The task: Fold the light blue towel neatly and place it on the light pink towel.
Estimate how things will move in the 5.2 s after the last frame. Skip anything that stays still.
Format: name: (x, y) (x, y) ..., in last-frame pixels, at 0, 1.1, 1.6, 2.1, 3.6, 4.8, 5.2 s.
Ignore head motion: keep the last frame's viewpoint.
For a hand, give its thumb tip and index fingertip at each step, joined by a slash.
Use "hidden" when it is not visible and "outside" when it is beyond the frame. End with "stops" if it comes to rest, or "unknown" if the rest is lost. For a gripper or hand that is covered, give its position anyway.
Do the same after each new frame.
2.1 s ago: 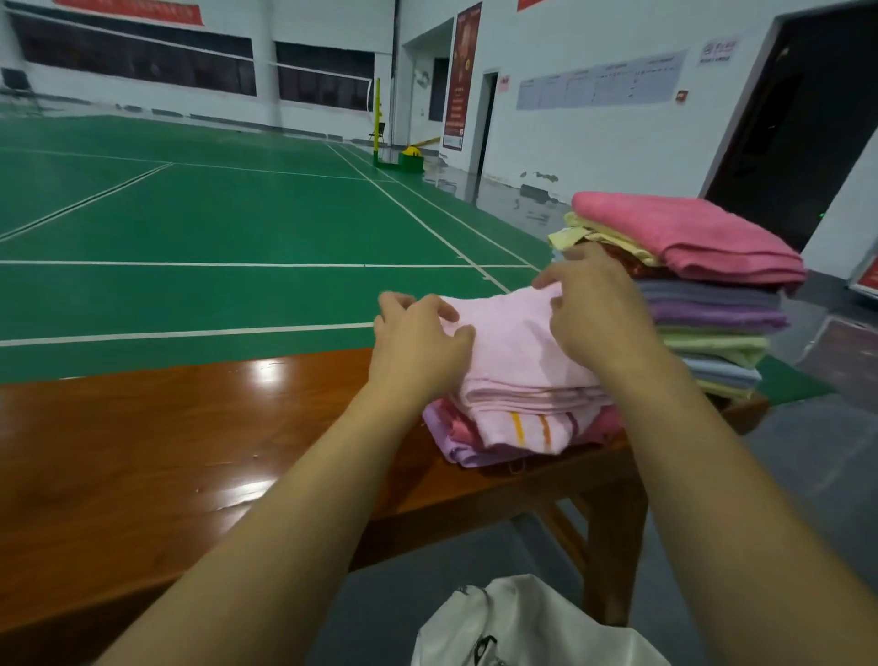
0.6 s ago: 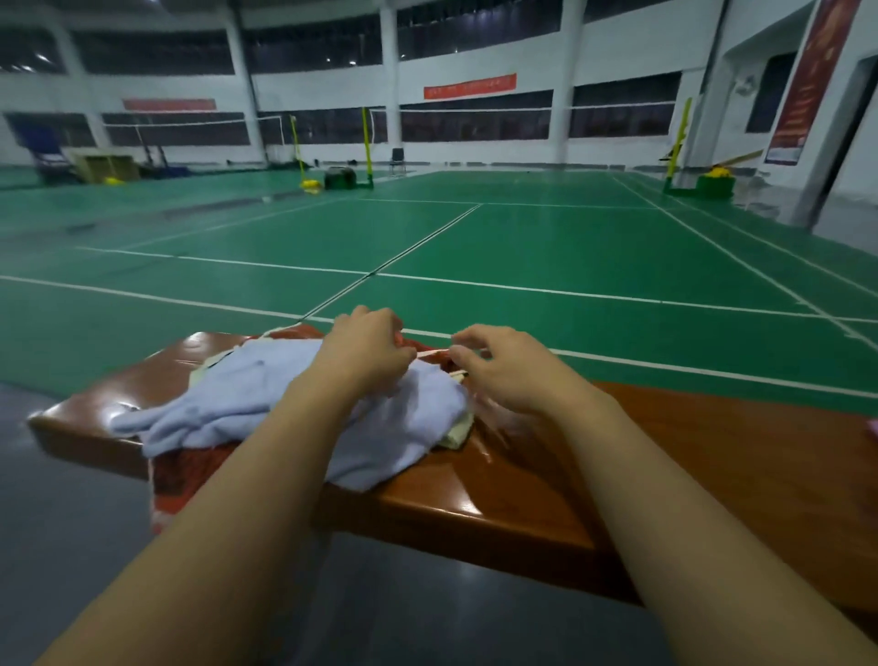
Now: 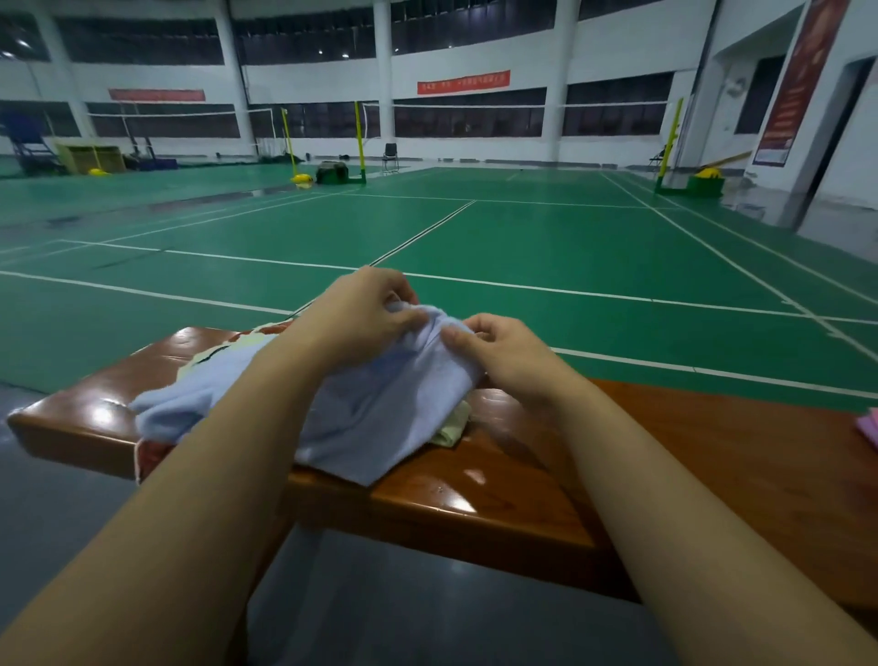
light blue towel: (364, 398) (599, 435) (596, 443) (599, 420) (644, 369) (579, 460) (575, 465)
left hand: (427, 312)/(416, 313) (617, 294)/(597, 312) (579, 309)/(563, 328) (525, 248)/(532, 265) (444, 246)/(452, 267) (333, 460)/(306, 462) (599, 414)/(562, 415)
right hand: (441, 331)/(446, 345) (773, 314)/(739, 321) (707, 401)/(718, 403) (706, 337)/(672, 353) (751, 314)/(797, 343) (870, 592)/outside (855, 471)/outside

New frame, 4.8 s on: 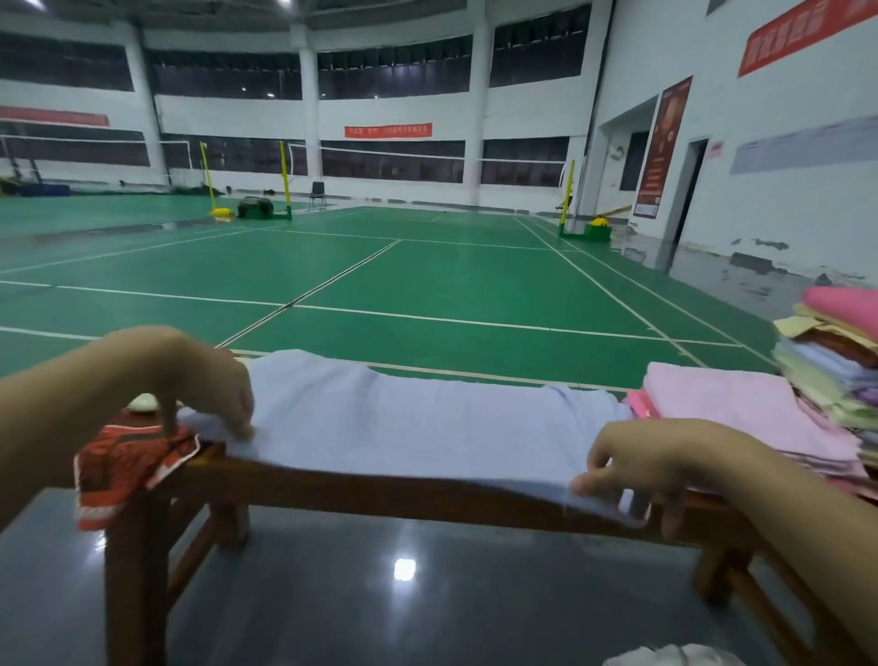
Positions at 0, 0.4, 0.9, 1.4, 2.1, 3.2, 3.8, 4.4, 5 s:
light blue towel: (418, 423) (444, 446) (414, 444) (415, 440) (471, 441) (449, 449) (444, 454) (485, 461) (482, 452)
left hand: (253, 440)/(232, 442) (443, 400)/(424, 404) (490, 439)/(471, 405) (518, 414)/(495, 383) (631, 455)/(600, 418) (374, 400)/(359, 431) (350, 469)/(321, 481) (476, 398)/(468, 395) (426, 331)/(423, 343)
right hand: (569, 479)/(610, 500) (603, 427)/(624, 425) (589, 411)/(614, 415) (634, 389)/(620, 394) (705, 348)/(699, 326) (394, 380)/(388, 399) (473, 386)/(468, 395) (510, 383)/(502, 379) (514, 360)/(503, 362)

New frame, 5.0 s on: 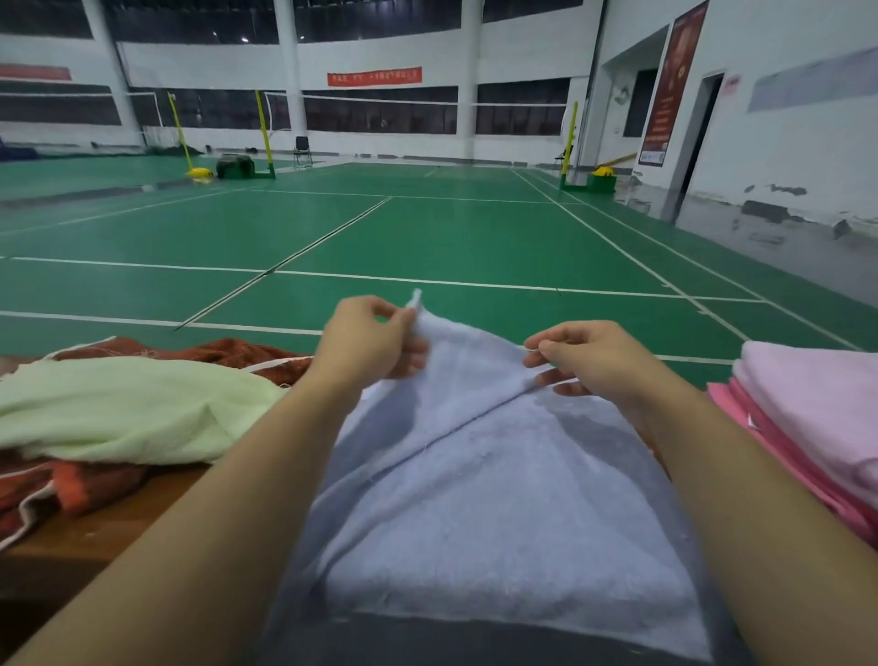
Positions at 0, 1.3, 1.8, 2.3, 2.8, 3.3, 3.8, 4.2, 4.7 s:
light blue towel: (501, 488) (539, 500) (534, 500) (530, 499) (532, 490) (528, 388) (529, 432) (551, 464) (536, 533)
left hand: (411, 305)/(408, 323) (481, 447)/(477, 400) (479, 429)/(463, 384) (435, 457)/(435, 422) (426, 412)/(422, 405) (433, 312)/(431, 317) (403, 429)/(401, 426) (533, 462)/(521, 467) (495, 466)/(469, 443)
right hand: (545, 346)/(529, 349) (610, 469)/(583, 400) (614, 457)/(594, 407) (638, 469)/(628, 438) (629, 417)/(634, 416) (633, 343)/(631, 341) (675, 464)/(679, 459) (593, 400)/(586, 405) (601, 471)/(593, 492)

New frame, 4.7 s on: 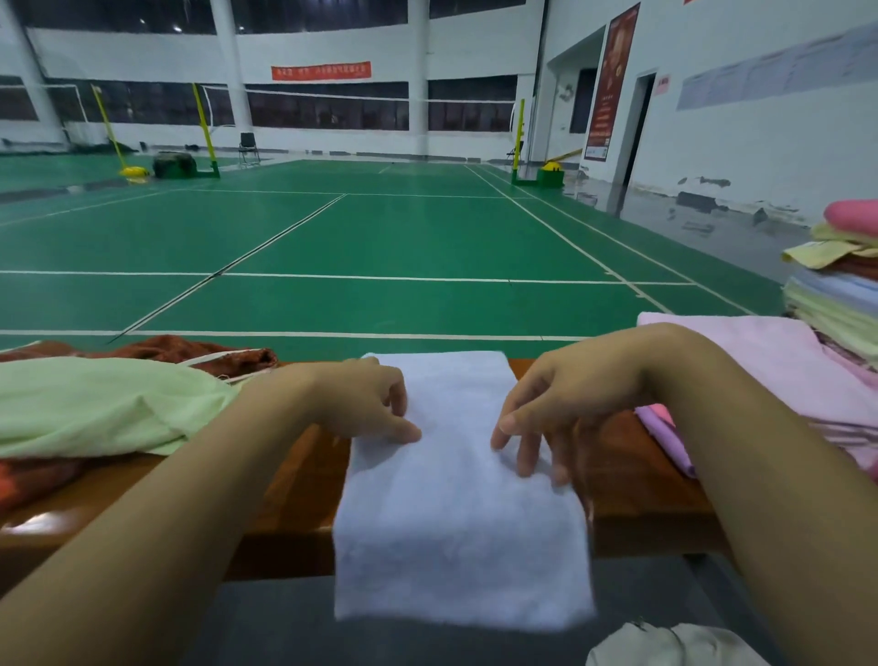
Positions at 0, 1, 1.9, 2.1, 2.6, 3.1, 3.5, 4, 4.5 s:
light blue towel: (460, 488) (453, 457) (464, 435) (460, 437) (452, 445) (447, 422) (464, 395) (584, 333) (781, 359)
left hand: (422, 432)/(401, 416) (399, 365)/(390, 361) (426, 438)/(435, 411) (427, 444)/(438, 411) (388, 370)/(360, 374) (418, 372)/(392, 382) (404, 339)/(388, 325) (535, 304)/(528, 285) (720, 348)/(699, 327)
right hand: (506, 425)/(503, 445) (492, 393)/(500, 386) (467, 396)/(457, 390) (461, 416)/(445, 402) (490, 367)/(522, 390) (464, 384)/(491, 376) (513, 361)/(507, 359) (633, 276)/(614, 274) (816, 321)/(797, 302)

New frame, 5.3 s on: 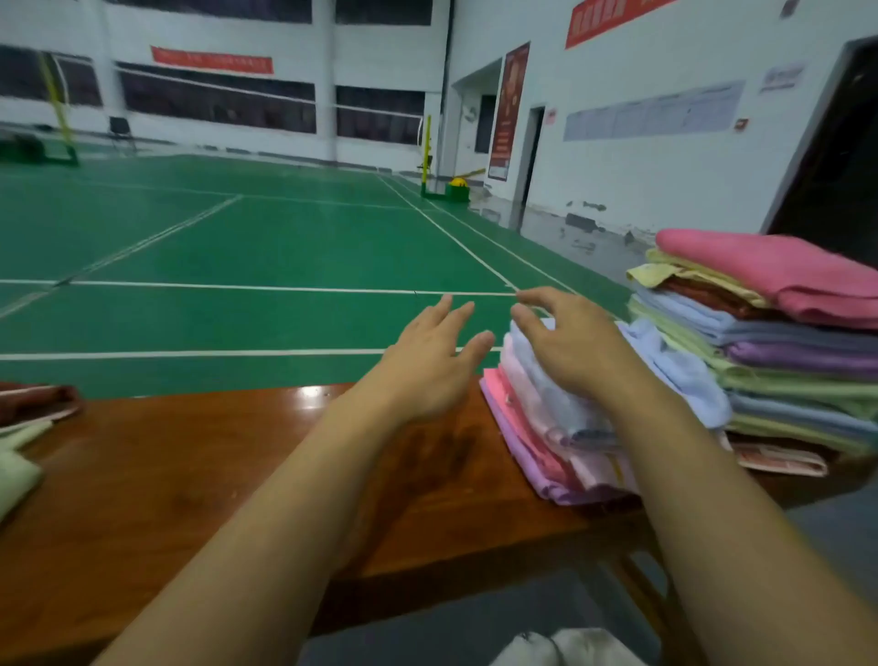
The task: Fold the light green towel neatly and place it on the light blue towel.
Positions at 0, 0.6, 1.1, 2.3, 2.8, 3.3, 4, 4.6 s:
light green striped towel: (14, 470) (14, 470) outside (182, 443) (236, 467) (229, 498) (187, 422) (51, 359)
left hand: (487, 333)/(467, 299) (14, 369)/(2, 329) outside (192, 384)/(175, 390) (168, 450)/(136, 436) (231, 381)/(239, 392) (34, 287)/(107, 294) outside
right hand: (514, 306)/(515, 294) (25, 376)/(50, 361) outside (355, 372)/(380, 377) (217, 445)/(229, 401) (213, 361)/(251, 398) (381, 270)/(362, 288) (518, 307)/(502, 302)

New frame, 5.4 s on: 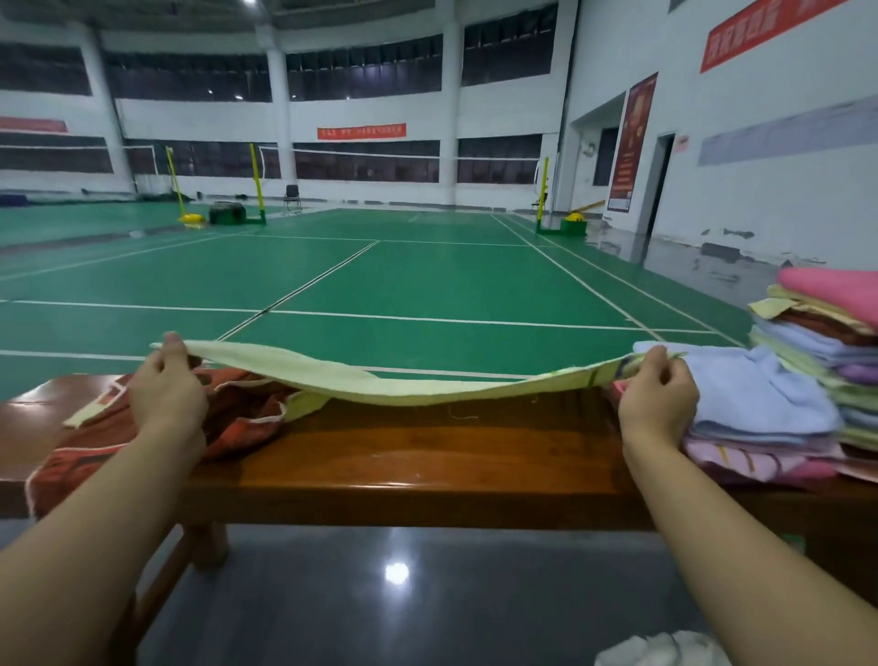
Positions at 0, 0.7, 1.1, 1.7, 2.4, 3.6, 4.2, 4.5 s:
light green striped towel: (405, 387) (407, 445) (386, 450) (400, 432) (438, 441) (473, 449) (469, 459) (440, 457)
left hand: (168, 329)/(205, 357) (137, 397)/(118, 407) (443, 419)/(427, 399) (533, 449)/(507, 413) (400, 373)/(402, 374) (441, 457)/(437, 435) (419, 376)/(414, 388) (350, 380)/(348, 389)
right hand: (669, 344)/(638, 370) (682, 452)/(639, 505) (651, 434)/(639, 432) (707, 313)/(651, 316) (471, 282)/(448, 298) (442, 449)/(440, 431) (458, 363)/(462, 369) (380, 352)/(375, 349)

